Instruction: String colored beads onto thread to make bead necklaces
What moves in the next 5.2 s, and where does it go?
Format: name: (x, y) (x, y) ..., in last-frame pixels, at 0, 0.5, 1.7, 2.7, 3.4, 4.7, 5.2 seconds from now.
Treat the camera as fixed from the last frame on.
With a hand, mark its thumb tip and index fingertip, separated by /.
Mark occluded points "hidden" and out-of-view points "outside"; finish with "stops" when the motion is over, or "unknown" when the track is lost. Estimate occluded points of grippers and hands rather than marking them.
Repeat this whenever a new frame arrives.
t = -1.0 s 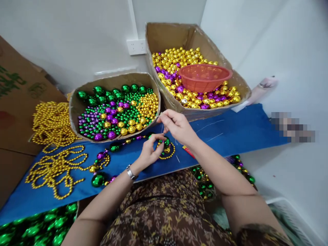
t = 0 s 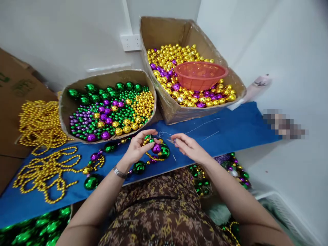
pink thread snips: (173, 141) (160, 142) hidden (195, 146) stops
red lighter: hidden hidden (181, 148) (160, 138) (174, 137) (166, 148) (171, 144)
left hand: (154, 144)/(154, 132) (155, 148)/(157, 133) (148, 141)/(150, 123) (155, 149)/(159, 129) (157, 146)/(158, 124) (159, 144)/(157, 142) (160, 143)/(160, 142)
right hand: (176, 140)/(171, 139) (159, 144)/(156, 143) (181, 150)/(181, 145) (159, 138)/(160, 145) (173, 138)/(170, 135) (164, 145)/(160, 135) (167, 144)/(162, 134)

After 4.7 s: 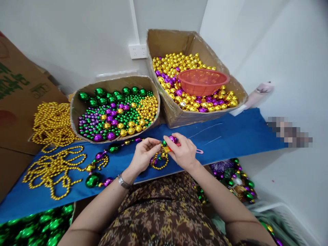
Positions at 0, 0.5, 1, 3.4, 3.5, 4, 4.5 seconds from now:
green, purple and gold bead necklace: (128, 157) (129, 157) (129, 158) outside outside hidden hidden
red lighter: (168, 149) (173, 146) (175, 146) (186, 153) stops
left hand: (161, 145)/(160, 144) (163, 144)/(162, 143) (165, 142)/(166, 137) (159, 136)/(165, 135) (159, 139)/(163, 143) (144, 173)/(150, 180) (129, 152)/(130, 150)
right hand: (166, 147)/(163, 137) (170, 145)/(165, 136) (168, 147)/(167, 137) (289, 236)/(287, 237) (265, 200)/(262, 201) (159, 161)/(158, 164) (163, 145)/(163, 143)

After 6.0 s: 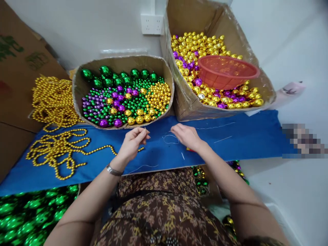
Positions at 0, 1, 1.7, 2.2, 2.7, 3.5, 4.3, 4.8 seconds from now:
long gold bead strand: (59, 150) (50, 156) stops
left hand: (148, 130)/(148, 133) (155, 139)/(154, 145) (154, 142)/(155, 142) (157, 142)/(155, 146) (157, 142)/(154, 145) (157, 147)/(155, 150) (155, 143)/(156, 144) (154, 142)/(154, 139)
right hand: (172, 132)/(171, 131) (159, 139)/(155, 140) (158, 144)/(152, 137) (159, 147)/(151, 142) (158, 145)/(157, 140) (156, 140)/(155, 139) (158, 141)/(155, 143) (166, 128)/(168, 129)

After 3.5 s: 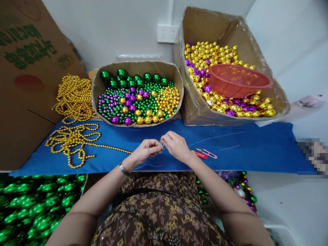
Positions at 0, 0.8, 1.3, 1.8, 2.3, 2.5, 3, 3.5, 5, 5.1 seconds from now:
long gold bead strand: (73, 142) (74, 141) (73, 142) (71, 145) (77, 142) (87, 139) (81, 140) (87, 139) (79, 140) (78, 140)
short gold bead strand: hidden hidden hidden hidden (168, 143) (164, 154) (158, 158) (160, 160) (162, 136) (163, 138)
left hand: (163, 147)/(161, 150) (162, 142)/(162, 144) (161, 141)/(161, 139) (160, 145)/(161, 143) (139, 150)/(139, 149) (136, 158)/(136, 156) (132, 160)/(131, 160) (133, 163)/(132, 161) (133, 139)/(133, 138) (136, 139)/(136, 139)
right hand: (162, 140)/(162, 139) (164, 141)/(162, 143) (175, 129)/(176, 130) (165, 141)/(156, 141) (201, 140)/(200, 141) (195, 153)/(195, 154) (189, 156)/(189, 158) (189, 157)/(190, 159) (191, 133)/(192, 134) (188, 132)/(187, 129)

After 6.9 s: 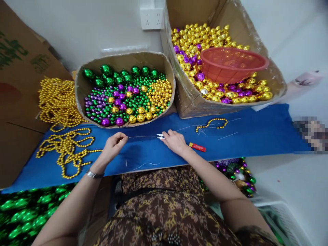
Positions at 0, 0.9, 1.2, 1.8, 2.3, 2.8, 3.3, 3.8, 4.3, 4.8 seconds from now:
pink thread snips: (164, 137) (162, 140) (139, 146) (130, 147) (127, 148) (127, 149) (179, 148) (226, 156) (197, 124) (192, 126)
long gold bead strand: (66, 149) (63, 151) (61, 151) (55, 150) (56, 148) (55, 147) (79, 147) (84, 150) stops
left hand: (128, 138)/(126, 141) (130, 134)/(129, 132) (128, 135)/(127, 133) (117, 136)/(116, 136) (117, 137)/(116, 139) (118, 136)/(117, 139) (122, 132)/(121, 133) (133, 134)/(132, 129) (150, 139)/(149, 131) (159, 142)/(157, 130)
right hand: (161, 139)/(162, 134) (161, 141)/(160, 139) (141, 145)/(139, 145) (129, 148)/(129, 144) (129, 149)/(128, 145) (130, 145)/(130, 147) (175, 148)/(173, 148) (225, 157)/(219, 152) (199, 126)/(196, 123) (194, 126)/(195, 124)

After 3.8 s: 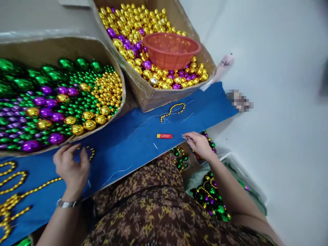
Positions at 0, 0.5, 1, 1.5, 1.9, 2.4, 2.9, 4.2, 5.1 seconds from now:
pink thread snips: (188, 138) (159, 116) (156, 119) (147, 127) (179, 117) (164, 141) (150, 147) (173, 132) (175, 136)
short gold bead strand: (173, 111) (173, 111) (178, 110) (173, 111) (165, 118) (158, 130) (158, 131) (157, 132) (159, 129)
long thin needle: (188, 118) (188, 118) (188, 118) (188, 118) (188, 118) (188, 118) (188, 118) (188, 118) (139, 139)
left hand: (86, 149)/(82, 144) (106, 149)/(102, 141) (111, 152)/(104, 139) (113, 149)/(111, 137) (156, 128)/(160, 131) (139, 144)/(139, 146) (139, 143)/(139, 145) (127, 139)/(126, 141) (129, 142)/(129, 142)
right hand: (188, 139)/(183, 136) (161, 117)/(159, 115) (158, 118)/(159, 117) (152, 126)/(149, 126) (165, 117)/(164, 120) (164, 145)/(158, 139) (150, 146)/(147, 145) (173, 132)/(172, 127) (144, 145)/(141, 146)

